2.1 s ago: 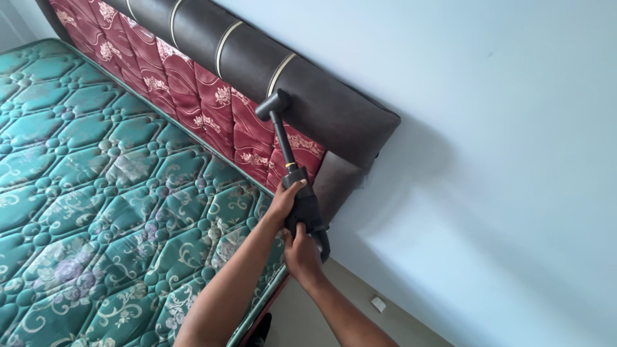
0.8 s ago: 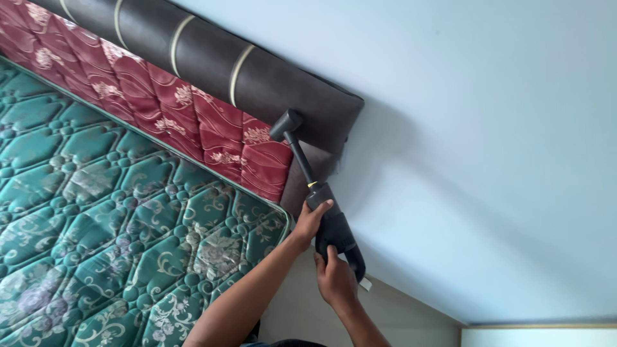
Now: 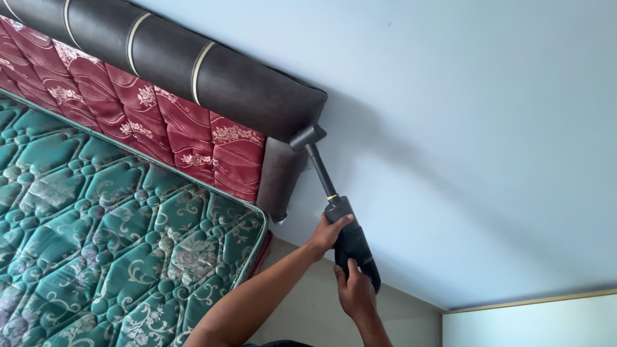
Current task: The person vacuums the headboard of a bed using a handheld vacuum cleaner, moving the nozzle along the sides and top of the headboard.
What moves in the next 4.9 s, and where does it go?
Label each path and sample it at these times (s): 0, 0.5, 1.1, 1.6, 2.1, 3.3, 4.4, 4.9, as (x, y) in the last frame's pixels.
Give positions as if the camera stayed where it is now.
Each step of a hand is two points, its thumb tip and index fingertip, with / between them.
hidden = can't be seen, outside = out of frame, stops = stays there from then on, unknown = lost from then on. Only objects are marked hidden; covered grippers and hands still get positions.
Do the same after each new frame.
black handheld vacuum cleaner: (344, 221) (348, 219) (314, 205) (258, 173) (274, 181) (337, 221) (278, 179) (231, 151)
left hand: (350, 216)/(337, 213) (353, 214)/(339, 213) (320, 196)/(304, 197) (261, 167)/(257, 162) (274, 179)/(276, 180) (343, 223)/(337, 218) (280, 174)/(278, 172) (231, 146)/(232, 146)
right hand: (337, 266)/(346, 265) (343, 263)/(352, 262) (309, 249)/(319, 247) (259, 220)/(267, 210) (276, 228)/(282, 221) (330, 269)/(339, 263) (278, 226)/(287, 217) (235, 199)/(241, 191)

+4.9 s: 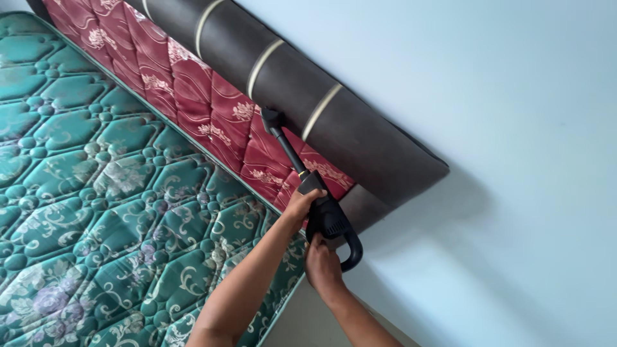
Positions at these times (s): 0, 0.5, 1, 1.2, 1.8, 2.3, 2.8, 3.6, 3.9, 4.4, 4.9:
black handheld vacuum cleaner: (318, 195) (299, 182) (294, 181) (306, 193) (327, 217) (310, 201) (297, 183) (302, 180) (327, 202) (334, 203) (305, 173)
left hand: (323, 192)/(318, 189) (304, 179)/(302, 182) (299, 179)/(297, 180) (312, 191)/(309, 191) (336, 216)/(332, 218) (317, 198)/(313, 199) (303, 181)/(299, 183) (310, 178)/(304, 178) (338, 201)/(324, 196) (344, 201)/(333, 199) (315, 167)/(310, 171)
right hand: (310, 246)/(317, 238) (289, 231)/(299, 225) (286, 231)/(296, 222) (293, 243)/(305, 231) (312, 268)/(322, 260) (291, 247)/(302, 244) (282, 230)/(293, 227) (289, 231)/(298, 227) (312, 254)/(322, 247) (320, 255)/(330, 248) (296, 223)/(306, 217)

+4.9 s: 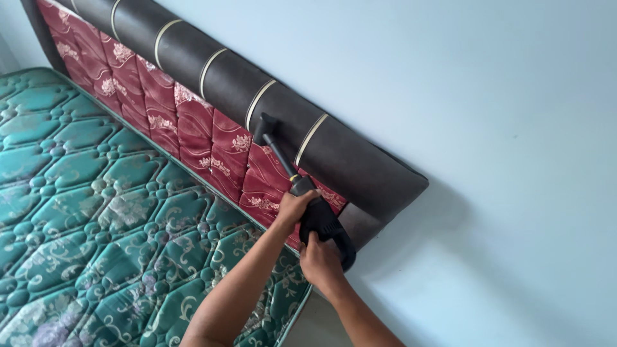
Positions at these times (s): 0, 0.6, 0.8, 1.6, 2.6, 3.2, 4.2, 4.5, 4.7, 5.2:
black handheld vacuum cleaner: (308, 198) (291, 184) (299, 192) (342, 223) (293, 180) (305, 196) (330, 210) (317, 192) (309, 178) (296, 171)
left hand: (317, 191)/(312, 196) (300, 174)/(293, 184) (309, 185)/(301, 192) (349, 216)/(329, 218) (299, 170)/(295, 180) (311, 184)/(304, 196) (335, 200)/(322, 208) (323, 179)/(314, 192) (314, 166)/(305, 180) (299, 156)/(295, 171)
right hand: (301, 246)/(310, 240) (285, 223)/(295, 219) (294, 235)/(303, 230) (339, 268)/(349, 260) (289, 217)/(298, 214) (302, 236)/(312, 227) (328, 253)/(338, 248) (314, 232)/(324, 227) (305, 216)/(316, 211) (287, 205)/(299, 207)

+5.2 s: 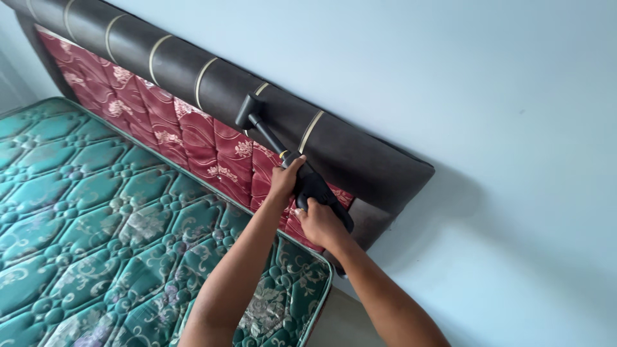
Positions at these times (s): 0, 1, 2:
black handheld vacuum cleaner: (301, 172) (350, 196) (314, 139)
left hand: (303, 156)/(301, 171) (353, 183)/(352, 187) (303, 119)/(317, 132)
right hand: (296, 208)/(308, 208) (368, 234)/(372, 240) (322, 151)/(329, 162)

